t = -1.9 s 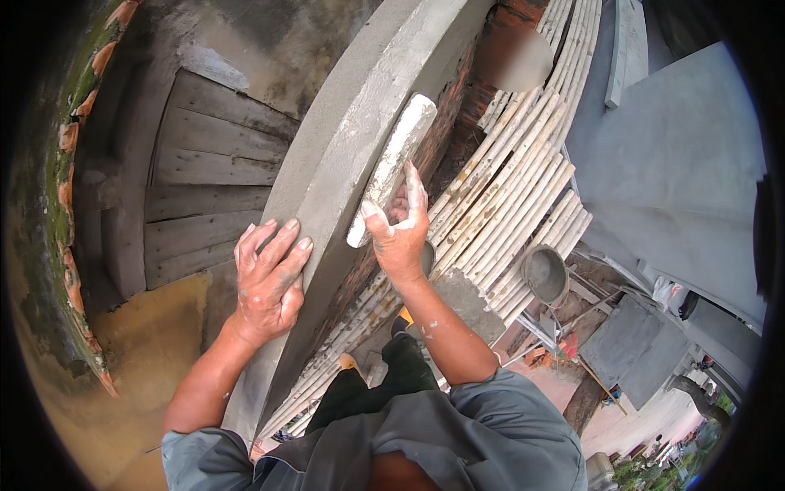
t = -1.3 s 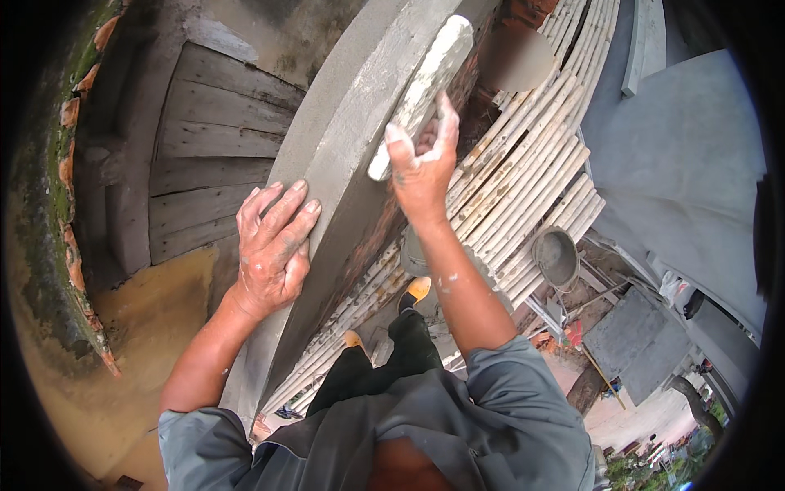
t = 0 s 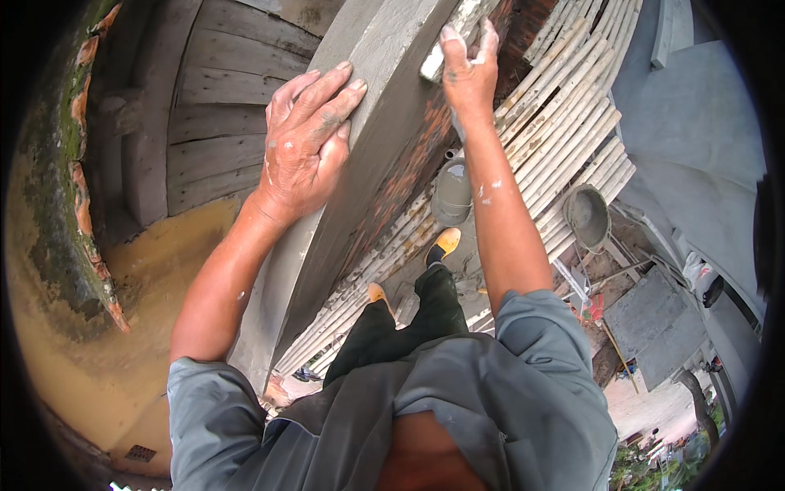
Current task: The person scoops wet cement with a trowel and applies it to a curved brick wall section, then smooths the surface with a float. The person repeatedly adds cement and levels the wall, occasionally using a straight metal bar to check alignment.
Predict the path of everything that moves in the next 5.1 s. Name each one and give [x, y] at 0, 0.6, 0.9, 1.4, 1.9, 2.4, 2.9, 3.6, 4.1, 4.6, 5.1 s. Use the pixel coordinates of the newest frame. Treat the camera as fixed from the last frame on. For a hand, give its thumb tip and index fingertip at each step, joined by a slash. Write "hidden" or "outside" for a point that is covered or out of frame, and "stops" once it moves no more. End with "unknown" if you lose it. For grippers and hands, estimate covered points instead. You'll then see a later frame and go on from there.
white rectangular plastering float: [456, 31] [448, 60] [359, 190] [393, 149] [295, 334] [327, 243] [360, 171] [399, 297] [469, 398] [463, 408] [446, 389]
left hand: [336, 130]/[361, 91] [340, 122]/[364, 89] [341, 121]/[357, 84] [280, 220]/[285, 192] [274, 310]/[276, 297] [272, 320]/[274, 307] [268, 327]/[273, 313] [262, 324]/[269, 307] [265, 322]/[269, 302] [376, 366]/[394, 352] [498, 327]/[511, 307]
right hand: [440, 37]/[482, 27] [452, 2]/outside [322, 232]/[385, 183] [388, 147]/[425, 113] [282, 354]/[308, 327] [306, 268]/[350, 231] [333, 202]/[388, 159] [389, 316]/[419, 297] [464, 402]/[466, 398] [458, 411]/[458, 404] [439, 395]/[443, 391]

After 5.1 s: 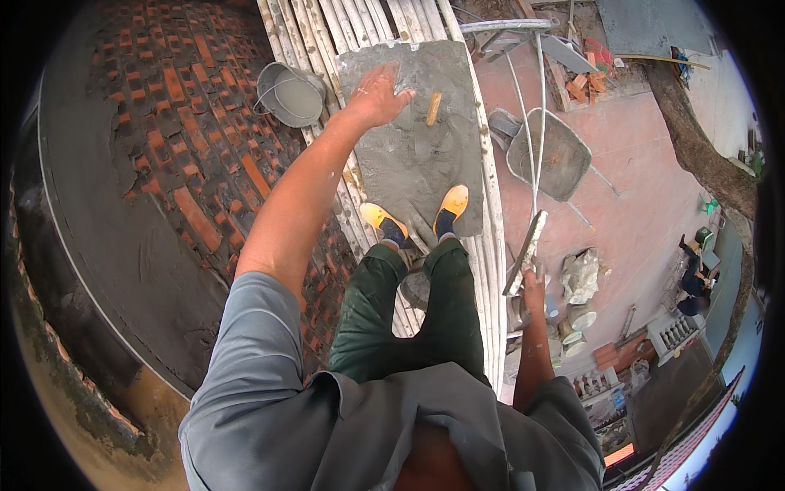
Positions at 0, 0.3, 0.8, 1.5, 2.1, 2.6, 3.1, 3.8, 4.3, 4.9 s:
white rectangular plastering float: [526, 253] [522, 278] [515, 261] [511, 227] [522, 177] [558, 118] [647, 235] [625, 119] [237, 128] [272, 67]
pointed steel trowel with wooden handle: [428, 133] [428, 133] [417, 145] [404, 163] [443, 158] [497, 184] [458, 203] [322, 463] [41, 142] [109, 94]
left hand: [411, 93]/[392, 62] [458, 97]/[452, 72] [417, 127]/[416, 120] [400, 184]/[387, 186] [420, 198]/[413, 203] [458, 290]/[425, 279] [422, 293]/[392, 260] [280, 478]/[258, 428] [81, 196]/[75, 196] [136, 97]/[142, 105]
right hand: [524, 268]/[529, 259] [521, 290]/[527, 284] [515, 272]/[518, 266] [515, 238]/[520, 229] [545, 195]/[525, 181] [610, 163]/[553, 117] [695, 301]/[609, 213] [749, 322]/[631, 114] [551, 294]/[244, 117] [355, 63]/[278, 76]

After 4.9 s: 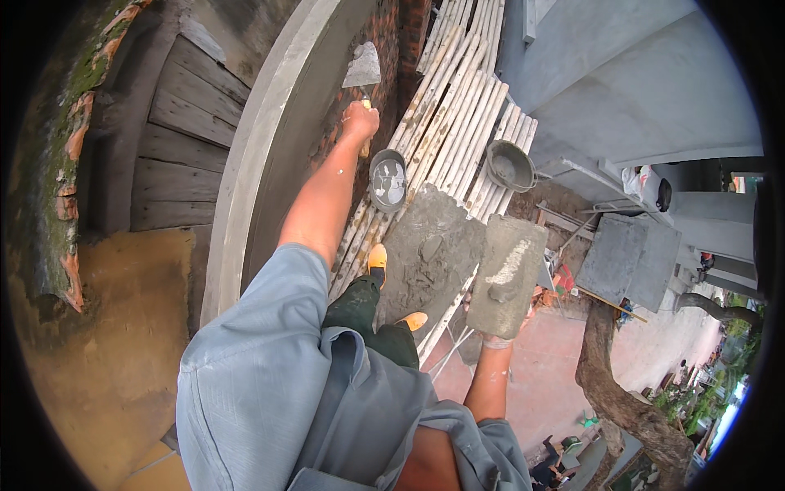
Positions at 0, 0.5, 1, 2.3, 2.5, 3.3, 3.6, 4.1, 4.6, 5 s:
white rectangular plastering float: [507, 275] [485, 258] [489, 254] [473, 274] [471, 270] [469, 244] [456, 224] [483, 287] [494, 289] [488, 305]
pointed steel trowel with wooden handle: [363, 74] [354, 59] [343, 47] [329, 190] [302, 190] [340, 205] [414, 311] [332, 242] [291, 240] [296, 247]
left hand: [374, 110]/[363, 112] [371, 76]/[371, 81] [357, 77]/[357, 83] [339, 238]/[325, 239] [323, 223]/[319, 229] [344, 259]/[340, 259] [374, 354]/[371, 338] [328, 286]/[315, 278] [308, 264]/[304, 266] [313, 271]/[305, 269]
right hand: [532, 310]/[496, 268] [515, 286]/[478, 255] [519, 287]/[481, 251] [507, 299]/[473, 270] [508, 295]/[471, 265] [505, 269]/[462, 236] [507, 255]/[463, 226] [516, 304]/[493, 285] [521, 311]/[499, 292] [522, 328]/[484, 302]

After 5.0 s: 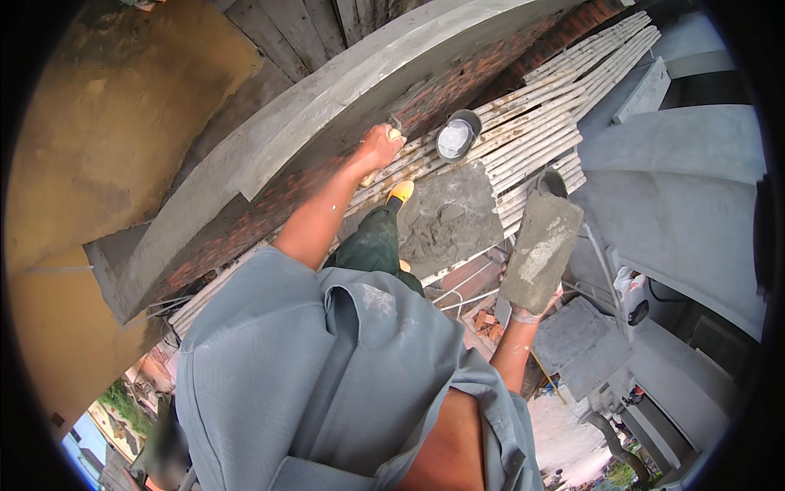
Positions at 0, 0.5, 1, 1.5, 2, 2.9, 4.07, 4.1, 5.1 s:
white rectangular plastering float: [541, 250] [539, 250] [541, 248] [538, 261] [533, 247] [567, 241] [517, 258] stops
pointed steel trowel with wooden handle: [402, 110] [383, 131] [364, 112] [356, 146] [468, 169] [465, 268] [318, 154] [317, 154] [302, 157]
left hand: [404, 139]/[391, 136] [371, 181]/[356, 174] [358, 159]/[341, 158] [348, 188]/[336, 179] [421, 218]/[414, 211] [405, 289]/[394, 264] [314, 201]/[304, 204] [312, 200]/[303, 204] [303, 196]/[293, 198]
right hand: [560, 282]/[536, 247] [559, 284]/[538, 245] [557, 285]/[537, 242] [552, 299]/[534, 255] [553, 288]/[528, 238] [579, 291]/[567, 244] [541, 290]/[527, 269] [541, 291]/[526, 269] [538, 298]/[527, 269]

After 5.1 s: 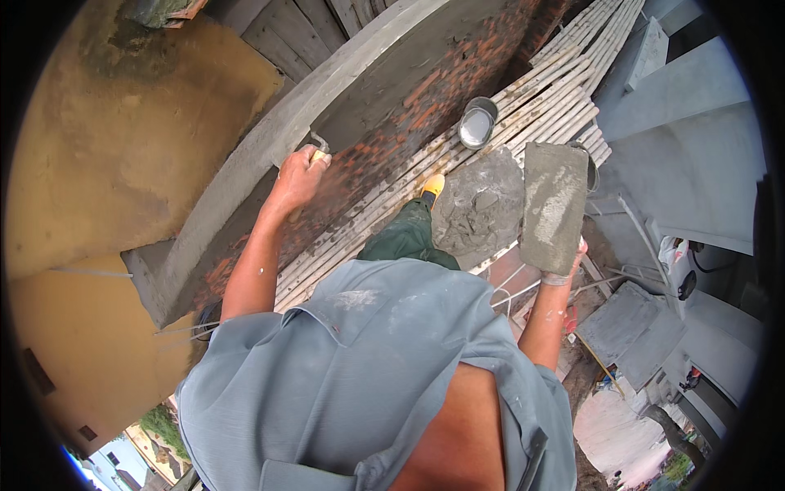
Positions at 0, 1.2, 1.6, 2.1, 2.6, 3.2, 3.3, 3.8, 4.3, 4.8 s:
white rectangular plastering float: [553, 207] [520, 86] [488, 52] outside outside [480, 16] outside [407, 80] [453, 26] [437, 35]
pointed steel trowel with wooden handle: [325, 125] outside outside outside [425, 4] [421, 1] outside outside outside [426, 8]
left hand: [329, 158]/[321, 165] [406, 21]/[389, 16] [415, 19]/[404, 10] [414, 22]/[398, 14] [415, 24]/[395, 15] [415, 21]/[398, 13] [417, 20]/[399, 12] [415, 22]/[404, 14] [422, 22]/[413, 9] [425, 18]/[418, 13]
right hand: [578, 241]/[561, 215] [530, 99]/[523, 98] [482, 55]/[490, 58] outside outside [476, 11]/[483, 25] outside/[510, 5] [405, 69]/[412, 92] [444, 21]/[459, 32] [435, 25]/[435, 37]

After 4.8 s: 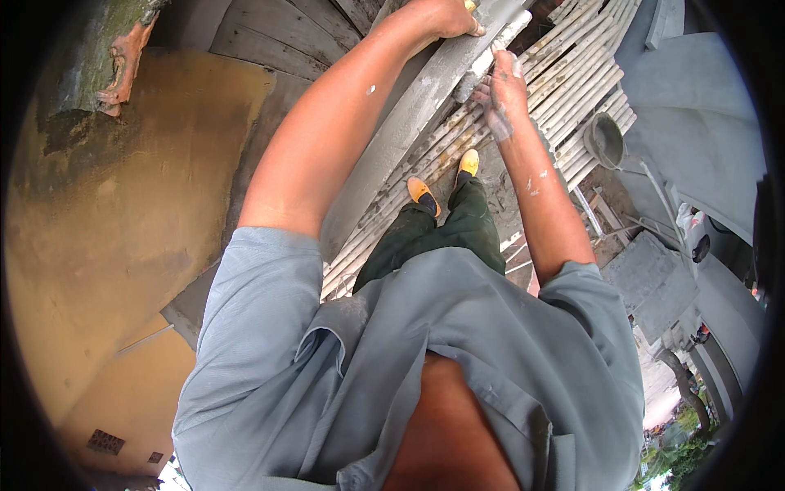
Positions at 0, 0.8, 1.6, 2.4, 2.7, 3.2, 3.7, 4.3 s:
white rectangular plastering float: [493, 55] [438, 139] [427, 147] [381, 208] [445, 121] [512, 86] [473, 65] [442, 114]
pointed steel trowel with wooden handle: [470, 5] [286, 54] [135, 309] [141, 245] [154, 240] [232, 195] [278, 153] [257, 132]
left hand: [472, 23]/[456, 10] [299, 65]/[283, 58] [180, 301]/[180, 309] [183, 281]/[179, 283] [196, 284]/[190, 284] [258, 261]/[246, 259] [286, 228]/[274, 227] [273, 207]/[262, 208]
right hand: [494, 44]/[488, 53] [442, 127]/[447, 130] [441, 119]/[446, 116] [375, 221]/[387, 203] [434, 135]/[452, 112] [505, 97]/[524, 82] [459, 75]/[483, 61] [424, 130]/[453, 112]

